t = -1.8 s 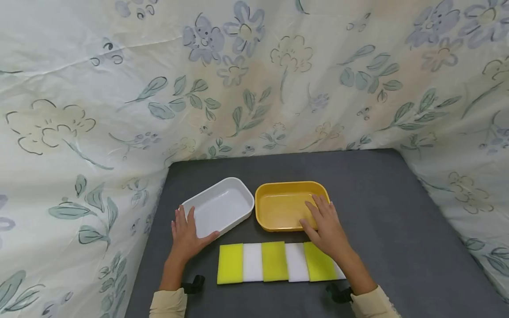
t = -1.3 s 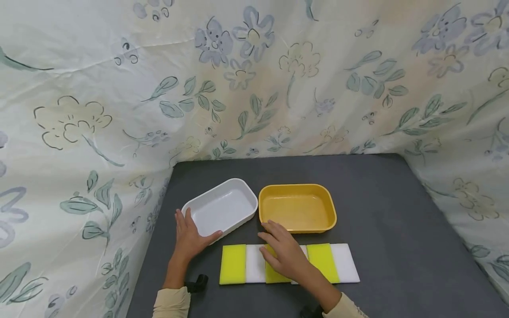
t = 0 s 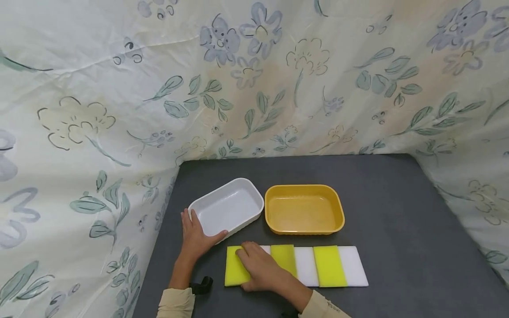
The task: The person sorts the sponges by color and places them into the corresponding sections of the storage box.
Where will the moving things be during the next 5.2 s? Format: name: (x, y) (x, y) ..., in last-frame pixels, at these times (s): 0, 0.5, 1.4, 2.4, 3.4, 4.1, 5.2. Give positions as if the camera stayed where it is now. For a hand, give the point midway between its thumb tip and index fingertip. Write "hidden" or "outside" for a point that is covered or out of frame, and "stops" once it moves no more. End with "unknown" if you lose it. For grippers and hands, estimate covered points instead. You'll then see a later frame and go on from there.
yellow sponge: (236, 266) (237, 256) (240, 225) (227, 213) (210, 223) stops
right hand: (240, 270) (239, 259) (245, 228) (236, 217) (219, 229) (225, 222) (282, 275)

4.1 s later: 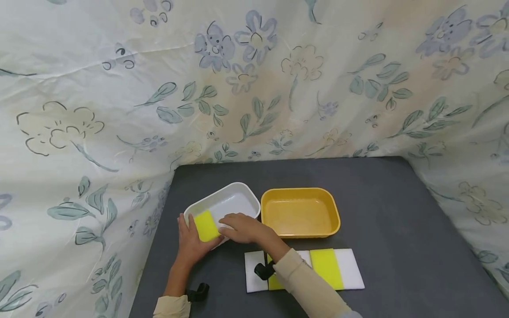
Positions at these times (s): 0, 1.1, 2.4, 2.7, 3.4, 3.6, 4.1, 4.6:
yellow sponge: (274, 282) (274, 282) (284, 269) (283, 260) (257, 238) (251, 231) (241, 223) (237, 220)
right hand: (221, 228) (280, 280) (281, 269) (277, 264) (253, 243) (248, 237) (241, 226) (239, 223)

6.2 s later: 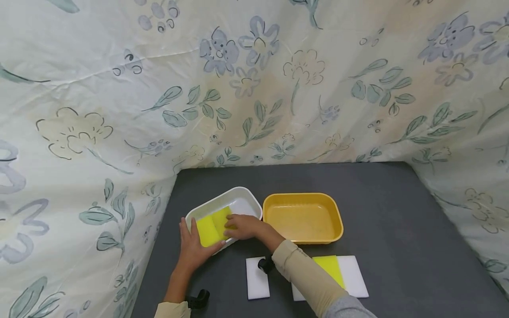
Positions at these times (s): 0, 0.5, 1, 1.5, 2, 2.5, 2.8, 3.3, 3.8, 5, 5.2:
yellow sponge: (330, 269) (330, 269) (330, 269) (330, 269) (330, 269) (324, 278) (321, 279) (321, 279) (305, 278) (255, 235) (254, 235)
right hand: (226, 232) (223, 230) (242, 245) (292, 270) (323, 287) (325, 276) (325, 276) (322, 272) (305, 272) (258, 237) (258, 236)

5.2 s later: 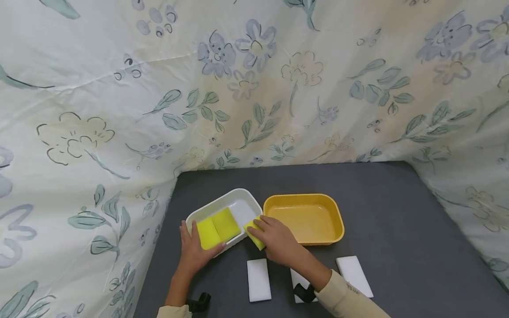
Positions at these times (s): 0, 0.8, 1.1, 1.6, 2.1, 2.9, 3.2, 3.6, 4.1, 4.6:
yellow sponge: (255, 235) (248, 225) (247, 220) (240, 217) (239, 210) (237, 211) (241, 214) stops
right hand: (259, 237) (246, 233) (249, 224) (244, 220) (241, 220) (240, 221) (248, 215) (313, 204) (340, 214) (340, 214)

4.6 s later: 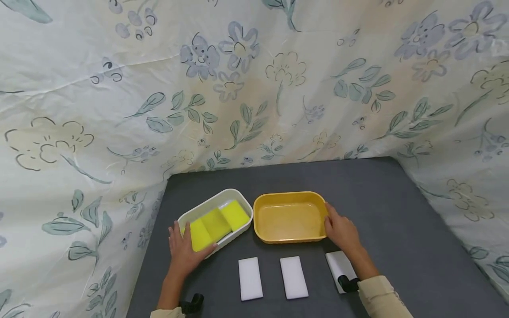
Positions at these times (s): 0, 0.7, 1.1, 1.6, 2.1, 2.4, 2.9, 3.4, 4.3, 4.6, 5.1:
white sponge: (251, 278) (251, 278) (254, 277) (259, 274) (267, 258) (267, 247) (267, 241) (279, 222) (279, 220) (268, 214) (266, 213)
left hand: (201, 234) (258, 277) (261, 279) (266, 279) (274, 267) (274, 258) (273, 252) (272, 247) (286, 238) (284, 234) (285, 234)

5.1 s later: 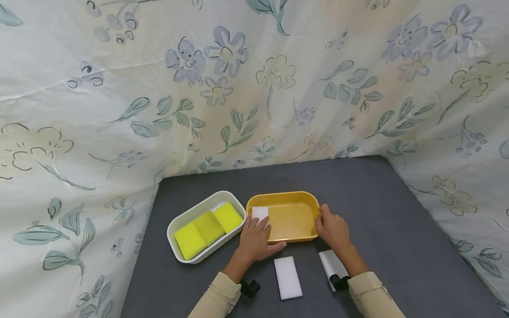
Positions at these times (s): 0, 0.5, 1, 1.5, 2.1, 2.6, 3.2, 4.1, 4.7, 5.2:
white sponge: (288, 277) (288, 277) (288, 277) (294, 284) (288, 279) (289, 278) (288, 273) (289, 249) (286, 236) (285, 230)
left hand: (280, 235) (282, 239) (306, 273) (304, 291) (298, 288) (298, 289) (298, 282) (298, 257) (292, 239) (291, 237)

